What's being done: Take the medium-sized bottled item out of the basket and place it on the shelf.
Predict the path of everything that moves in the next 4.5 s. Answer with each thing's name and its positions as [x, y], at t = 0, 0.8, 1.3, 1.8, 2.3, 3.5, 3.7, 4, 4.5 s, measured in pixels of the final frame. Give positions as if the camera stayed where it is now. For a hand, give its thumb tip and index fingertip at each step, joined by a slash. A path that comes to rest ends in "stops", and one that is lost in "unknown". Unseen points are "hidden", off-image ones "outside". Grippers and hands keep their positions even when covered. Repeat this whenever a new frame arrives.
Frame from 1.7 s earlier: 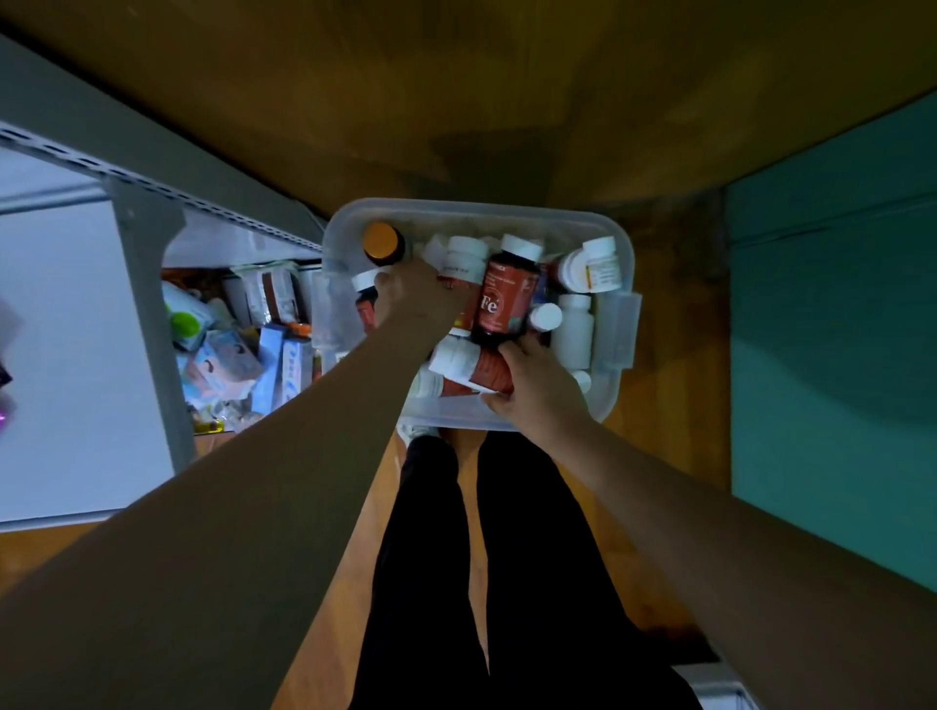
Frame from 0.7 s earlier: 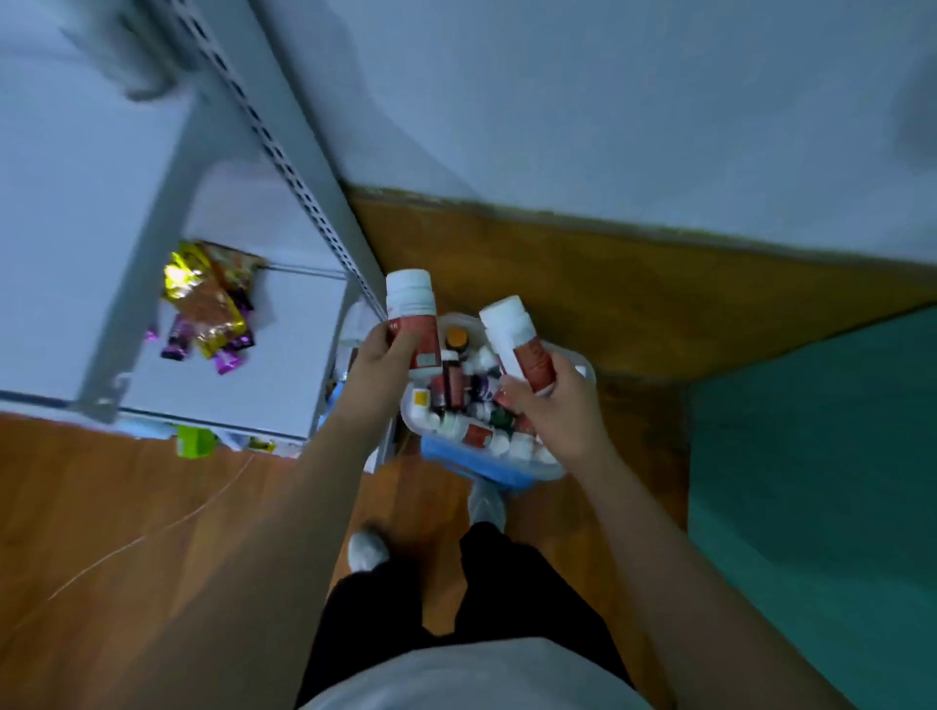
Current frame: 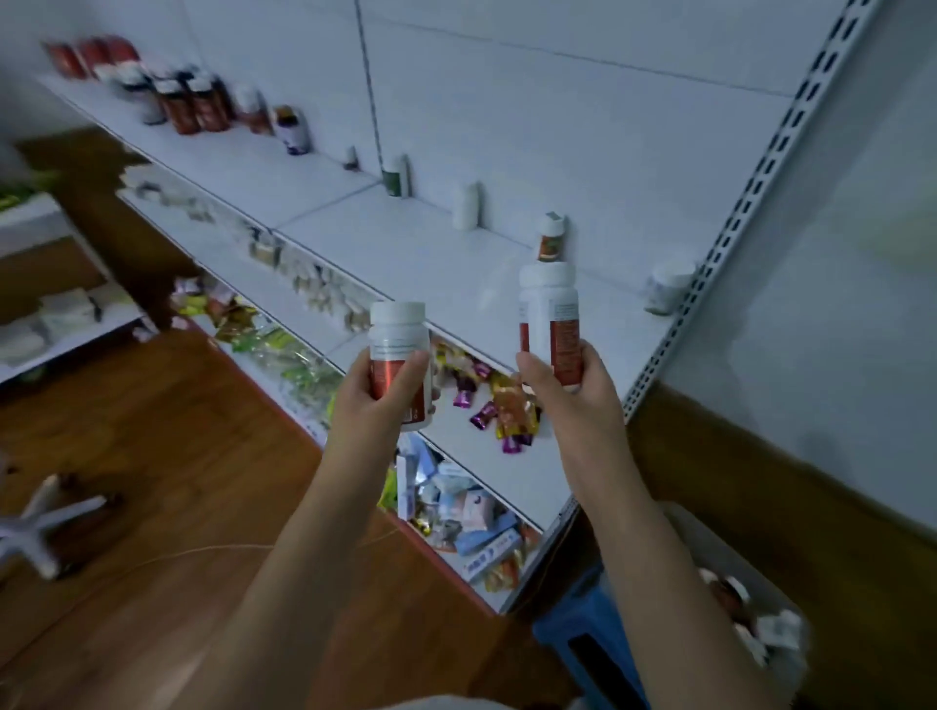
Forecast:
white bottle with red label: [400, 363] [148, 300] [127, 206] [81, 148] [125, 134] [228, 115] [228, 115] [228, 115] hidden
white bottle with red label: [549, 326] [245, 223] [196, 136] [151, 108] [194, 105] [257, 109] [257, 109] [257, 109] hidden
left hand: [424, 352]/[422, 349] [166, 289]/[170, 291] [144, 201]/[145, 209] [99, 147]/[94, 148] [137, 131]/[138, 130] [204, 146]/[224, 144] [168, 157]/[190, 155] [123, 186]/[152, 186] [49, 289]/[93, 298]
right hand: [516, 358]/[536, 339] [224, 233]/[254, 243] [187, 149]/[202, 156] [141, 124]/[163, 123] [179, 111]/[207, 121] [239, 165]/[256, 161] [195, 147]/[215, 156] [136, 148]/[164, 155] [24, 258]/[48, 283]

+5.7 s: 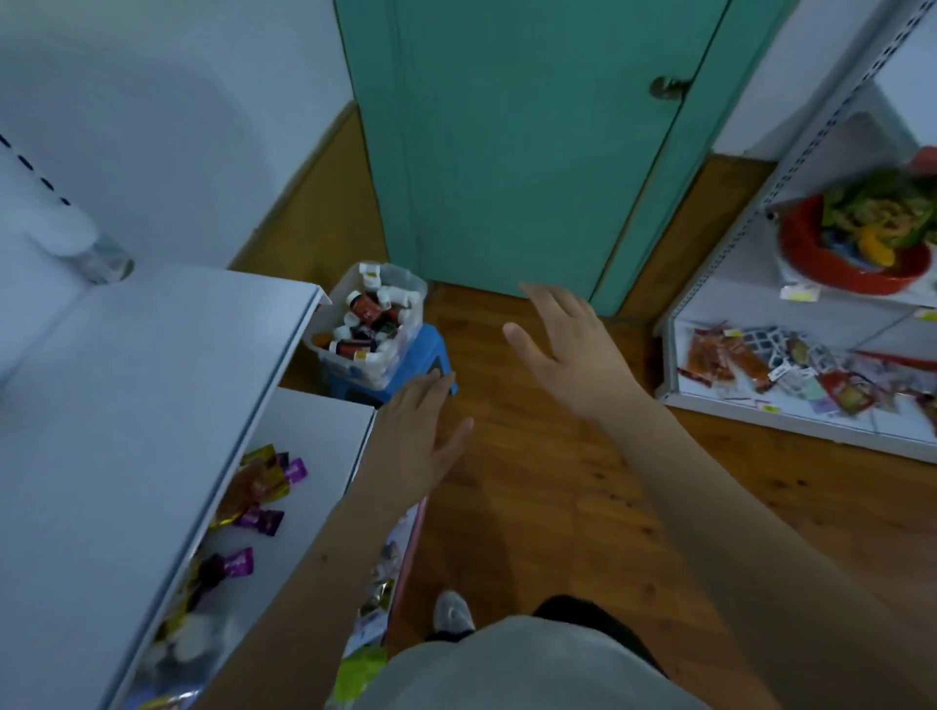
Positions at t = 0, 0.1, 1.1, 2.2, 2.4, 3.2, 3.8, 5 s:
dark Fe bottle with red label and white cap: [351, 350] [351, 350] [351, 350] [342, 331] [337, 306] [245, 134] outside hidden
dark Fe bottle with red label and white cap: [366, 309] [366, 309] [366, 309] [359, 300] [349, 262] outside hidden hidden
left hand: [471, 417]/[449, 377] [462, 383]/[441, 350] [365, 299]/[360, 312] [350, 317]/[338, 338] [349, 291]/[335, 310] [234, 121]/[198, 111] unknown
right hand: [509, 323]/[526, 282] [496, 290]/[511, 256] [367, 247]/[374, 253] [368, 313]/[366, 298] [356, 278]/[354, 267] outside/[128, 6] unknown

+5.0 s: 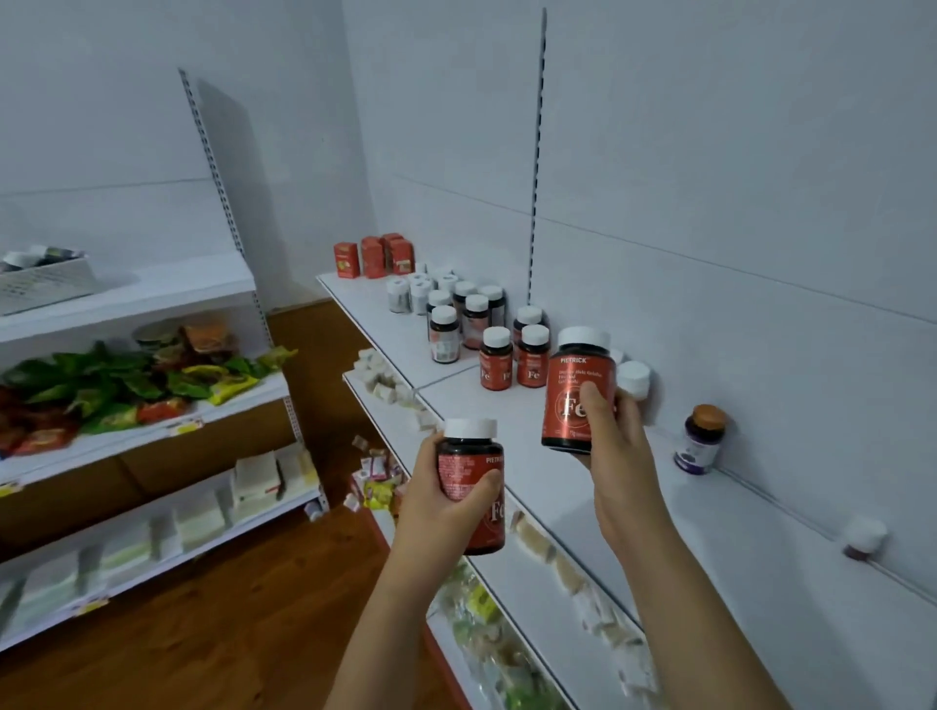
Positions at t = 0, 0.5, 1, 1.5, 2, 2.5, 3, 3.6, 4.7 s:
dark Fe bottle with red label and white cap: [470, 486] [419, 394] [475, 362] stops
dark Fe bottle with red label and white cap: [578, 391] [504, 368] [521, 359] stops
left hand: [499, 466]/[467, 436] [447, 402]/[429, 370] [487, 381]/[489, 347] [484, 389]/[485, 374] [429, 417]/[443, 396] [401, 593]/[453, 579] unknown
right hand: [579, 384]/[590, 374] [489, 362]/[516, 350] [500, 368]/[532, 357] [511, 387]/[539, 372] [483, 409]/[518, 405] [469, 571]/[549, 608] unknown

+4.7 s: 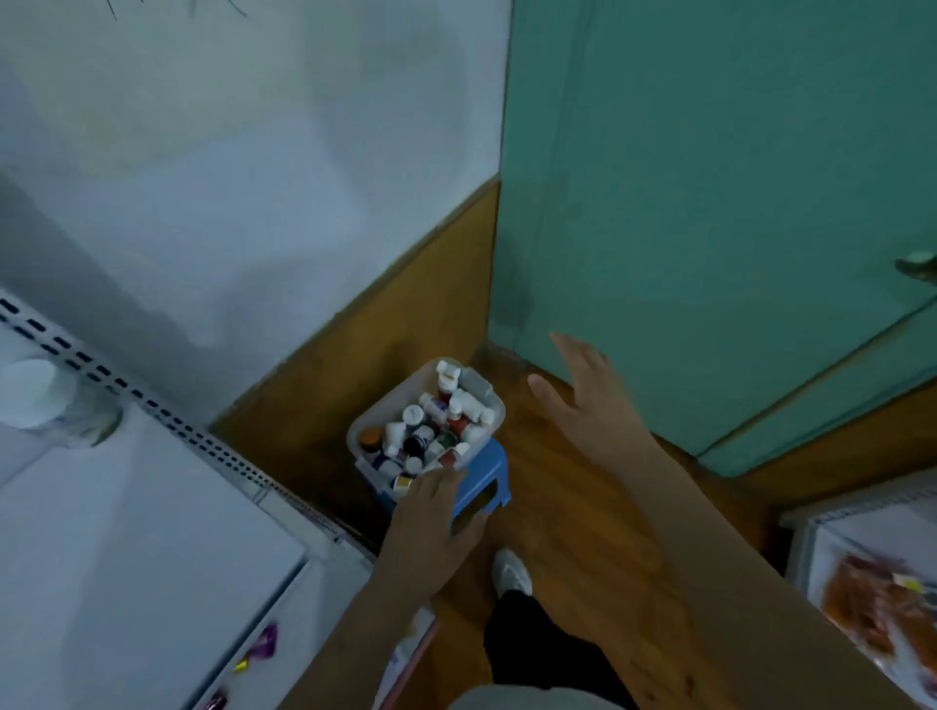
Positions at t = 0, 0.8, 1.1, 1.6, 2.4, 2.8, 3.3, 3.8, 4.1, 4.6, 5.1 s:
purple bottle with orange cap: [372, 442] [372, 442] hidden hidden [399, 403] [379, 375] outside hidden hidden hidden hidden
white bottle with red label: hidden [442, 380] [442, 380] [443, 388] [450, 336] [406, 270] outside hidden hidden hidden hidden
left hand: [487, 505]/[462, 463] [404, 439]/[387, 432] [390, 445]/[375, 428] [380, 453]/[376, 445] [399, 397]/[379, 403] [335, 340]/[350, 341] unknown
right hand: [534, 373]/[554, 330] [443, 365]/[446, 351] [438, 389]/[438, 363] [450, 389]/[445, 372] [454, 319]/[453, 323] [393, 216]/[368, 242] unknown

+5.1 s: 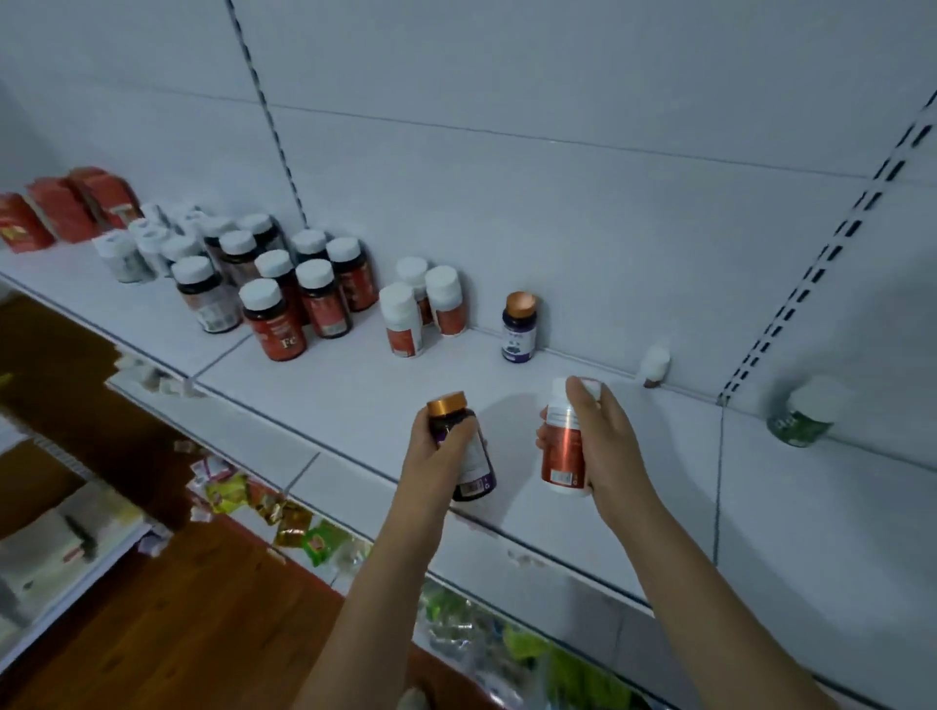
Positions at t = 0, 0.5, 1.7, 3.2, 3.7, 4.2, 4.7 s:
purple bottle with orange cap: [461, 447] [510, 382] [542, 362] stops
white bottle with red label: [568, 435] [570, 396] [418, 325] hidden hidden hidden hidden
left hand: [468, 419]/[465, 407] [512, 404]/[500, 378] [374, 396]/[363, 376] unknown
right hand: [565, 383]/[559, 391] [549, 415]/[583, 389] [422, 367]/[446, 356] unknown

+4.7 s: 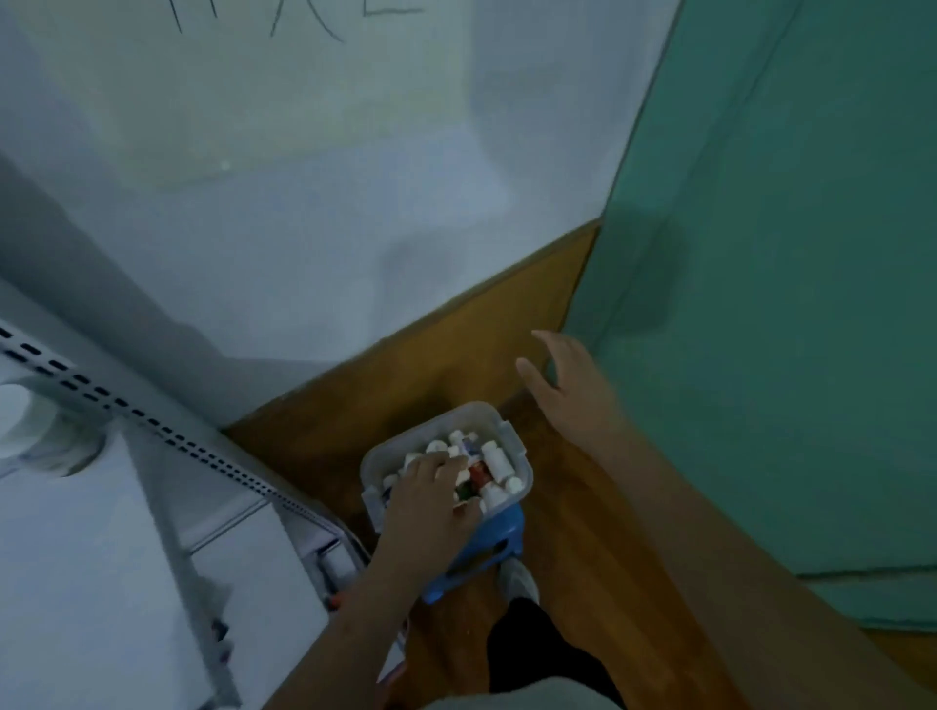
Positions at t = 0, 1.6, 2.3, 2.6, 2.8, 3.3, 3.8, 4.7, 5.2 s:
white bottle with red label: hidden [453, 513] [434, 520] [433, 509] [426, 488] [337, 487] hidden hidden hidden
white bottle with red label: hidden [478, 476] [470, 481] [474, 467] [468, 424] [421, 363] outside hidden hidden
left hand: [477, 493]/[463, 452] [454, 525]/[438, 519] [441, 526]/[419, 517] [442, 510]/[413, 514] [433, 487]/[402, 491] [320, 484]/[293, 478] unknown
right hand: [520, 358]/[534, 332] [479, 495]/[490, 480] [454, 485]/[470, 491] [469, 460]/[481, 469] [476, 427]/[479, 422] [406, 319]/[395, 324] unknown

